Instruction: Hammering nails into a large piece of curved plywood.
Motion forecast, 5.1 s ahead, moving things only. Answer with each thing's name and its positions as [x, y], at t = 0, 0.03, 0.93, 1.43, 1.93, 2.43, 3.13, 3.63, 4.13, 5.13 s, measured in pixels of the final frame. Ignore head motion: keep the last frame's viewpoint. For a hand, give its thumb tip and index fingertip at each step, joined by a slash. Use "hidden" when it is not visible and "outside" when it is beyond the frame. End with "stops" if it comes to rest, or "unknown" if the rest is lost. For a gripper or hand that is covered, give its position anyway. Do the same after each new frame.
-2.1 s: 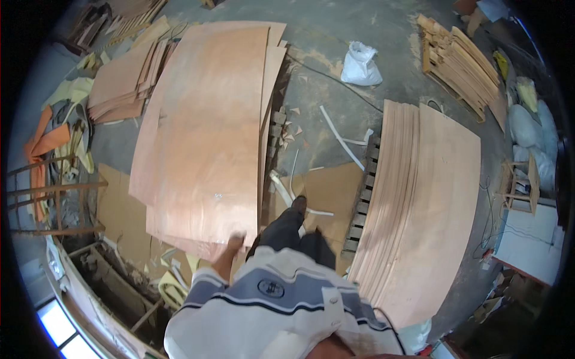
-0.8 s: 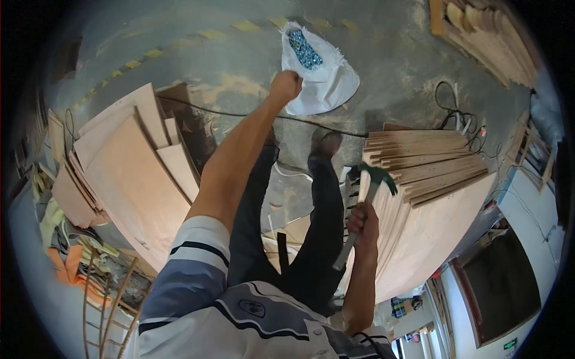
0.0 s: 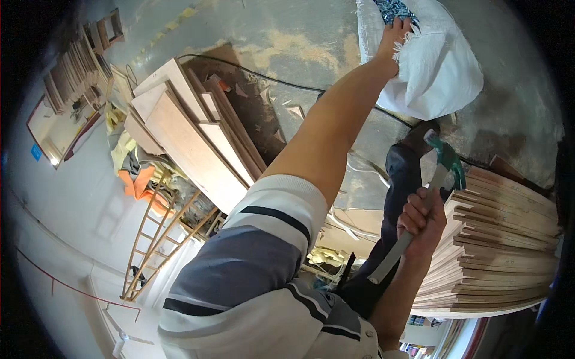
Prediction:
green claw hammer with grey handle: [438, 178] [436, 176] [430, 171] [414, 157] [260, 103] [171, 123] [196, 132] [194, 142] [197, 139] [200, 134]
shiny metal T-nut: hidden hidden [357, 24] [250, 108] [188, 180] [162, 218] [186, 163] [190, 149] [191, 148] [191, 143]
left hand: [412, 47]/[413, 32] [409, 47]/[411, 33] [356, 4]/[364, 20] [279, 123]/[298, 124] [186, 183]/[185, 174] [163, 213]/[163, 208] [189, 158]/[191, 156] [194, 146]/[194, 145] [194, 144]/[196, 141] [195, 140]/[196, 137]
right hand: [437, 188]/[425, 194] [438, 187]/[426, 192] [431, 175]/[423, 183] [408, 173]/[413, 180] [280, 132]/[291, 143] [178, 137]/[186, 128] [197, 144]/[206, 139] [197, 152]/[207, 153] [202, 148]/[211, 151] [205, 146]/[215, 143]

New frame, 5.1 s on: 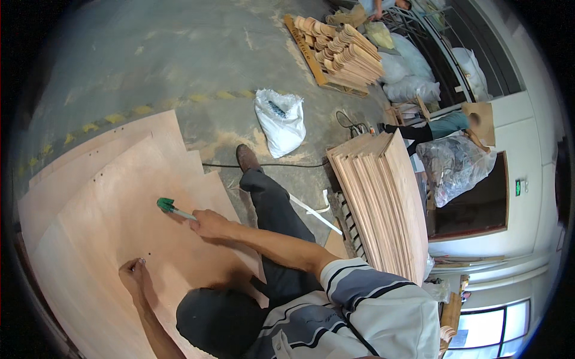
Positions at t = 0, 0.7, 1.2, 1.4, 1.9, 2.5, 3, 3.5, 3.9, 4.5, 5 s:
green claw hammer with grey handle: [177, 211] [162, 244] [124, 249] [117, 235] [143, 237] [118, 227] [194, 258] [209, 245] [200, 244] [213, 236] [214, 234]
shiny metal T-nut: hidden [141, 310] [157, 332] [140, 338] [129, 343] [132, 335] hidden hidden hidden [152, 262] [153, 257]
left hand: [142, 263]/[141, 262] [130, 304]/[129, 296] [145, 332]/[146, 325] [130, 340]/[132, 330] [123, 344]/[118, 333] [121, 332]/[122, 329] [129, 292]/[132, 293] [134, 261]/[135, 262] [140, 262]/[139, 261] [152, 263]/[151, 263] [151, 257]/[150, 259]
right hand: [190, 223]/[198, 221] [173, 252]/[185, 254] [146, 261]/[163, 262] [132, 269]/[148, 269] [97, 208]/[71, 186] [129, 252]/[152, 259] [214, 262]/[216, 261] [217, 258]/[224, 258] [209, 256]/[210, 251] [223, 242]/[236, 243] [223, 241]/[236, 243]

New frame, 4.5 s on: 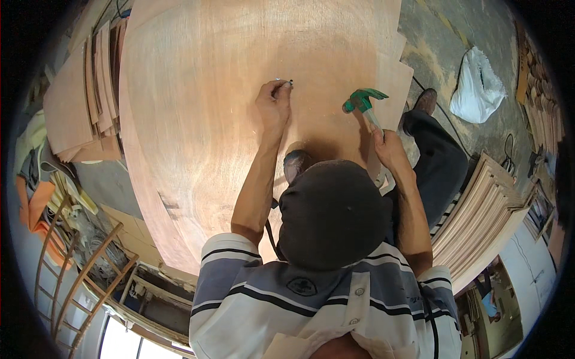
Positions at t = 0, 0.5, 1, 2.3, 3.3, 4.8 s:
green claw hammer with grey handle: [368, 113] [370, 112] [356, 74] [371, 97] [354, 98] [361, 64]
left hand: [287, 85]/[287, 84] [291, 79]/[286, 80] [257, 84]/[259, 82] [217, 136]/[219, 134] [278, 65]/[275, 63] outside
right hand: [374, 126]/[379, 138] [375, 125]/[380, 138] [366, 96]/[374, 110] outside/[342, 4] [355, 116]/[358, 120] [366, 79]/[371, 89]

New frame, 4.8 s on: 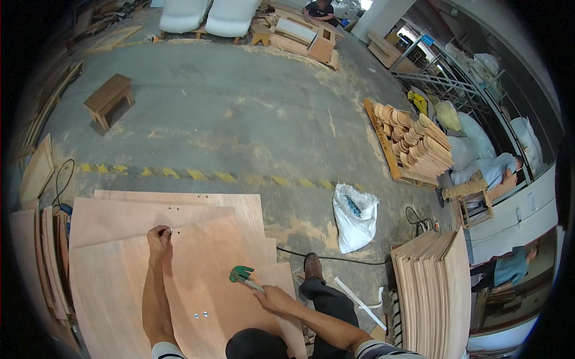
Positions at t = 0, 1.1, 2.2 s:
green claw hammer with grey handle: [249, 283] [252, 279] [186, 189]
shiny metal T-nut: [170, 231] [170, 236] [151, 250]
left hand: [168, 230]/[169, 231] [169, 233]/[169, 233] [175, 304]/[160, 296]
right hand: [256, 293]/[264, 296] [257, 287]/[266, 292] [193, 215]/[203, 224]

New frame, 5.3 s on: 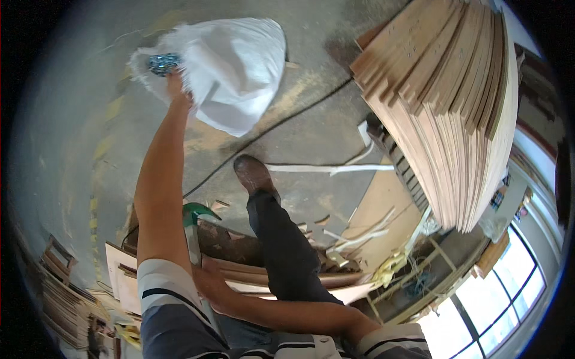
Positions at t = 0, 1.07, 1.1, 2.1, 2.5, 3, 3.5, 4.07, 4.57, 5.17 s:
green claw hammer with grey handle: [193, 238] [174, 237] [169, 241] [170, 263] [177, 259] [141, 263] [143, 267] [153, 270] [136, 274] [137, 273]
left hand: [192, 85]/[185, 72] [110, 204]/[112, 206] [108, 215]/[110, 218] [147, 272]/[147, 271] [152, 268]/[156, 271] [162, 290]/[158, 290] [179, 291]/[174, 293] unknown
right hand: [183, 259]/[188, 267] [168, 256]/[176, 258] [165, 259]/[175, 260] [181, 277]/[181, 263] [187, 272]/[188, 260] [152, 279]/[158, 272] [149, 284]/[150, 277] [155, 286]/[156, 278] [139, 294]/[137, 289] [151, 291]/[151, 285]

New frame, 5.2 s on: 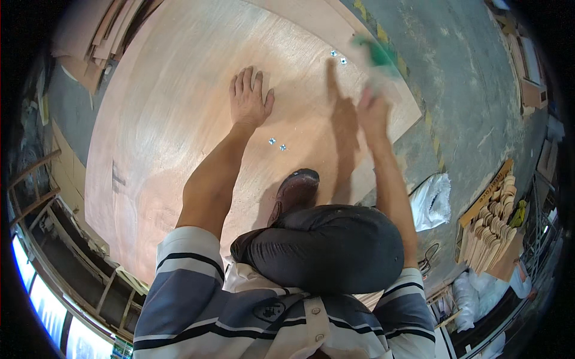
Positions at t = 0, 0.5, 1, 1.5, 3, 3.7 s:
green claw hammer with grey handle: [377, 72] [399, 171] [411, 200] [418, 189] hidden hidden
left hand: [270, 93]/[258, 74] [261, 90]/[250, 71] [226, 100]/[213, 82] [273, 296]/[259, 290] [289, 324]/[289, 318] [224, 306]/[224, 309]
right hand: [367, 92]/[369, 95] [398, 185]/[400, 191] [410, 213]/[410, 212] [398, 212]/[398, 211] [353, 246]/[356, 241] [345, 286]/[348, 282]

